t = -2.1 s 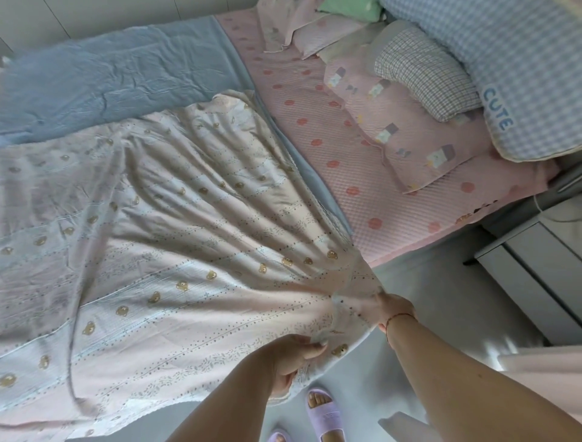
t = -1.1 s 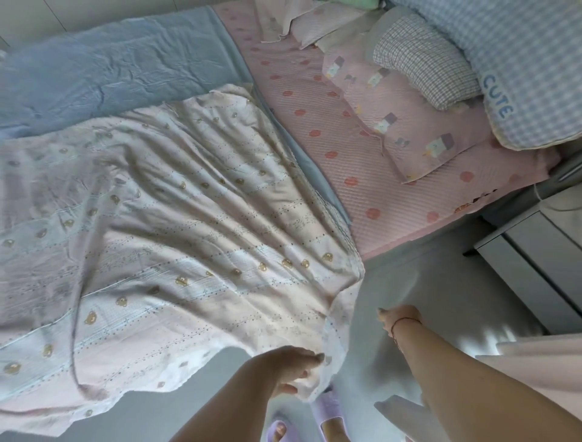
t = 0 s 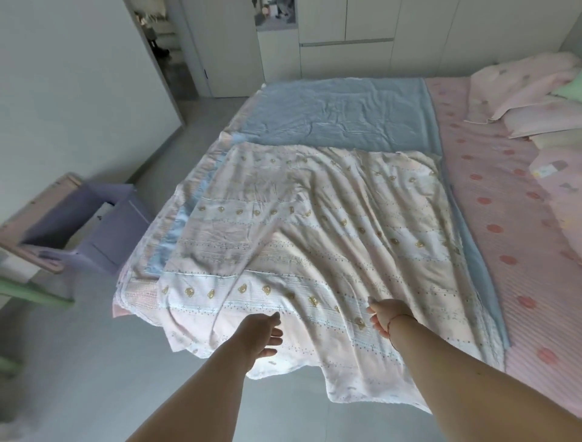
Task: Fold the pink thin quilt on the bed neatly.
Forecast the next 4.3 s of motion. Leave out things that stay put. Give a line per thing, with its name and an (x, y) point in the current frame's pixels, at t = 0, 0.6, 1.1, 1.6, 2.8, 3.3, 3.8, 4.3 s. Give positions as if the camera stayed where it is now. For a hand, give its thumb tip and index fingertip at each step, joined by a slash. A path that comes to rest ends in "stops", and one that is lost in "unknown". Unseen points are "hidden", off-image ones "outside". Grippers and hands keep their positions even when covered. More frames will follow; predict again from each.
pink thin quilt with bear pattern: (318, 251) (318, 251) (318, 251) (318, 251) (318, 229) (310, 232) (313, 229) (309, 233)
left hand: (277, 314)/(282, 326) (147, 306)/(151, 312) (131, 296)/(130, 299) (157, 288)/(156, 291) (163, 284)/(174, 281) (145, 285)/(146, 291) (146, 305)/(148, 308) (132, 302)/(123, 305)
right hand: (370, 300)/(366, 317) (238, 285)/(231, 301) (210, 279)/(202, 292) (196, 266)/(190, 272) (180, 248)/(172, 260) (173, 248)/(176, 260) (171, 248)/(167, 260) (163, 250)/(159, 262)

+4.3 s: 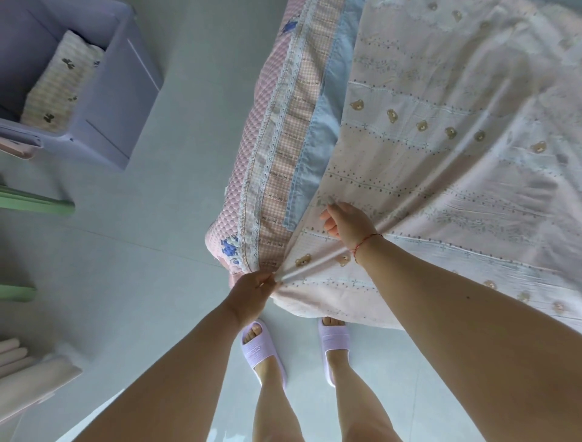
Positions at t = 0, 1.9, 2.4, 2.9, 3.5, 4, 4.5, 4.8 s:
pink thin quilt with bear pattern: (473, 164) (460, 170) (475, 173) (472, 180) (442, 200) (441, 202) (444, 208) (448, 201)
left hand: (273, 279)/(273, 292) (284, 371)/(284, 369) (290, 391)/(285, 385) (285, 418)/(288, 402) outside outside outside outside

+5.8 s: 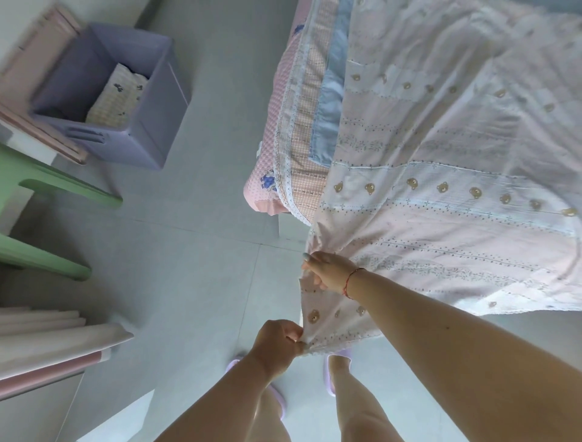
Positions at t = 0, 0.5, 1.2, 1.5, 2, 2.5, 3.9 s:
pink thin quilt with bear pattern: (464, 146) (491, 134) (491, 134) (491, 134) (481, 118) (468, 123) (430, 96)
left hand: (306, 347)/(306, 341) (300, 289)/(300, 287) (348, 157)/(345, 162) (349, 131)/(340, 134) (334, 109)/(342, 96) (356, 64)/(356, 63) outside
right hand: (308, 253)/(307, 269) (339, 232)/(333, 258) (411, 151)/(400, 181) (418, 143)/(406, 170) (409, 119)/(395, 141) (417, 91)/(409, 112) (401, 40)/(402, 41)

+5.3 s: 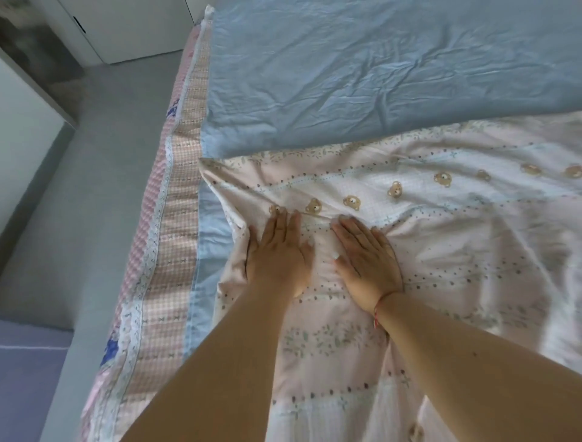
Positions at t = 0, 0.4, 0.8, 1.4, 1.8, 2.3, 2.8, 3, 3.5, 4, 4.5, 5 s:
pink thin quilt with bear pattern: (436, 292) (474, 392) outside outside hidden hidden hidden hidden hidden hidden hidden hidden
left hand: (307, 236)/(291, 209) (248, 368)/(229, 322) outside outside unknown
right hand: (337, 255)/(335, 218) (356, 271)/(346, 254) outside/(334, 434) outside outside outside unknown

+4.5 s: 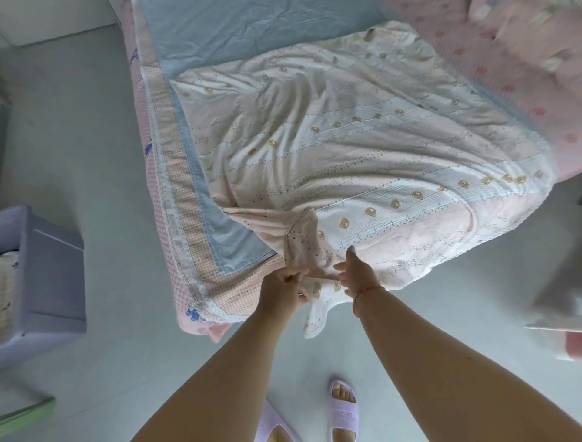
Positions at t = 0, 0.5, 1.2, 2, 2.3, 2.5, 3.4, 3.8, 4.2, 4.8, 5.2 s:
pink thin quilt with bear pattern: (364, 159) (363, 152) (328, 141) (320, 125) (335, 93) (341, 107) (339, 97) (341, 78) (349, 72) (384, 40) (401, 28)
left hand: (300, 277)/(308, 270) (326, 276)/(324, 287) (259, 299)/(277, 281) (235, 263)/(255, 251) (218, 223)/(240, 216) (220, 204)/(241, 196) (219, 132)/(236, 126) (222, 104)/(243, 97) (239, 107)/(250, 98) (267, 27)/(280, 7) (277, 23)/(284, 24)
right hand: (346, 252)/(334, 261) (331, 212)/(315, 232) (263, 194)/(273, 211) (268, 175)/(275, 181) (301, 131)/(306, 138) (303, 150)/(322, 163) (344, 60)/(360, 81) (341, 53)/(352, 38) outside outside outside

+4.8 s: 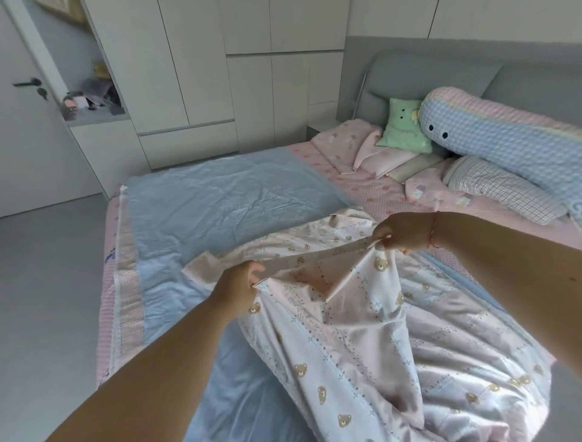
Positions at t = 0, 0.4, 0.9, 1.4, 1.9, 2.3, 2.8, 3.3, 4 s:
pink thin quilt with bear pattern: (368, 314) (381, 301) (390, 296) (404, 297) (407, 296) (408, 290) (409, 292) (406, 293) (411, 291)
left hand: (249, 290)/(261, 269) (259, 279)/(265, 275) (280, 258)/(281, 257) (304, 263)/(305, 261) (322, 254)/(318, 253) (329, 253)/(328, 256) (336, 263)/(337, 265) (318, 275)/(318, 277) (295, 237)/(291, 243)
right hand: (375, 247)/(372, 251) (392, 233)/(408, 230) (419, 232)/(428, 229) (443, 214)/(461, 211) (447, 224)/(462, 218) (447, 230)/(461, 220) (459, 235)/(471, 223) (458, 230)/(466, 222) (446, 199)/(457, 196)

